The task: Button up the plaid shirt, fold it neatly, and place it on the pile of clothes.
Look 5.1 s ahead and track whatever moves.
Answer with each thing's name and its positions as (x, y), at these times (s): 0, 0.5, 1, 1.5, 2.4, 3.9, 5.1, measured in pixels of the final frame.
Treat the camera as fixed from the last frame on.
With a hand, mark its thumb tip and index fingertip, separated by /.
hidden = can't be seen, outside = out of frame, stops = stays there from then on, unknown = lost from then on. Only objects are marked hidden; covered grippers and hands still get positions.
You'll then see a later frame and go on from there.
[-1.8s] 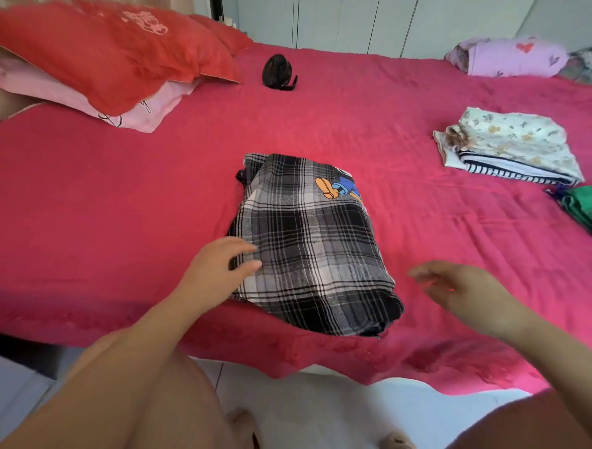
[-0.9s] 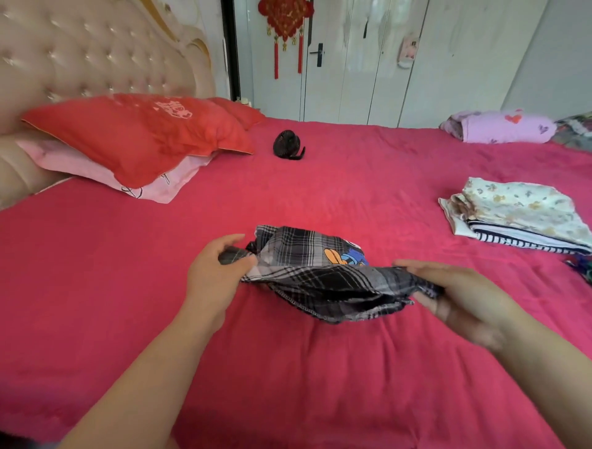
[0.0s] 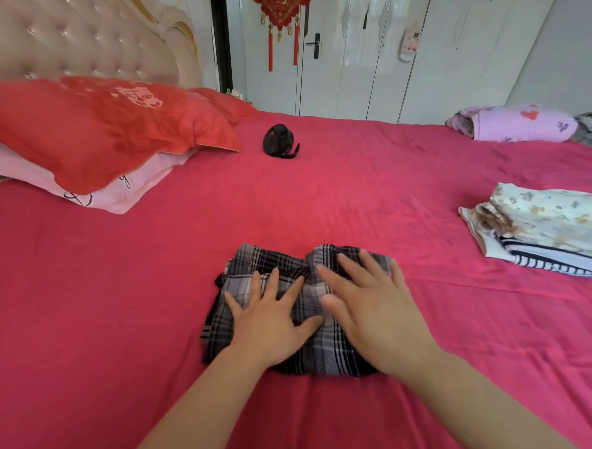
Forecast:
black and grey plaid shirt: (307, 310) (311, 312) (328, 336) (359, 408) (355, 398) (513, 342) outside
left hand: (322, 315)/(300, 272) (259, 288)/(240, 264) (276, 325)/(250, 287) (356, 370)/(343, 310) (298, 364)/(258, 323) (457, 318)/(411, 277) outside
right hand: (325, 293)/(321, 271) (358, 295)/(372, 270) (389, 332)/(405, 281) (380, 375)/(380, 314) (432, 392)/(442, 353) (578, 361)/(583, 318) outside

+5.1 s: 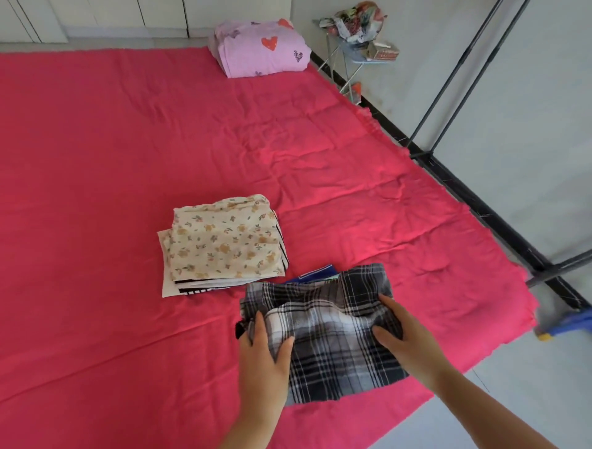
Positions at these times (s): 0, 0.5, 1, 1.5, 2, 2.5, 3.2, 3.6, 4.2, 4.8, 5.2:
black and grey plaid shirt: (326, 335) (335, 312) (326, 321) (334, 316) (330, 318) (328, 319) (329, 325) (348, 315) (400, 291) (448, 248) (454, 242)
stack of green, blue and red folded clothes: (314, 275) (314, 275) (314, 275) (314, 275) (360, 326) (355, 340) (353, 356) (372, 350) (432, 320) (477, 273) (471, 269)
left hand: (289, 332)/(256, 305) (311, 310)/(278, 289) (317, 310)/(292, 297) (321, 312)/(288, 294) (319, 314)/(285, 297) (314, 317)/(284, 296) (314, 328)/(287, 299) (332, 317)/(303, 286) (389, 295)/(359, 269) (443, 248)/(416, 229) (463, 237)/(449, 220)
right hand: (372, 330)/(375, 295) (365, 290)/(371, 263) (337, 294)/(333, 283) (352, 300)/(355, 272) (348, 310)/(346, 275) (345, 313)/(344, 277) (349, 320)/(346, 285) (370, 310)/(369, 271) (422, 282)/(417, 246) (469, 243)/(470, 216) (466, 232)/(455, 220)

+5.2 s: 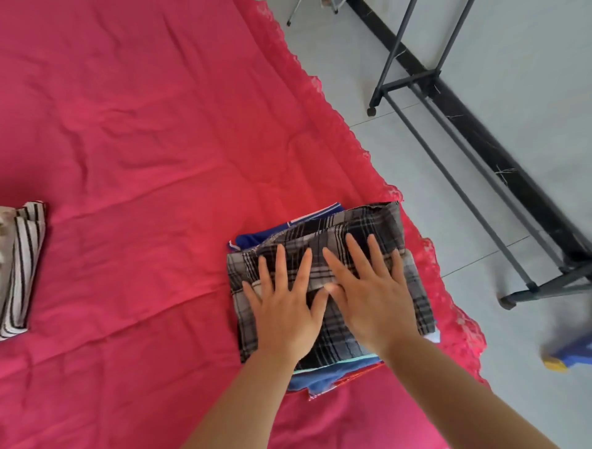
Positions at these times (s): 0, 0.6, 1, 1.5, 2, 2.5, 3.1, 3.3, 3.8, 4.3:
stack of cream printed and striped folded clothes: (18, 267) (18, 267) (18, 267) (18, 267) (21, 283) (30, 276) (59, 296) (126, 282) (323, 271) (334, 267)
left hand: (329, 286)/(306, 246) (328, 277)/(311, 243) (130, 325)/(117, 286) outside outside outside outside (14, 293)/outside (268, 277)/(220, 243) (292, 285)/(240, 257)
right hand: (326, 280)/(324, 243) (327, 264)/(327, 234) (229, 290)/(249, 262) outside outside outside (43, 282)/(24, 242) (130, 264)/(108, 218) (371, 240)/(387, 192) (377, 230)/(395, 188)

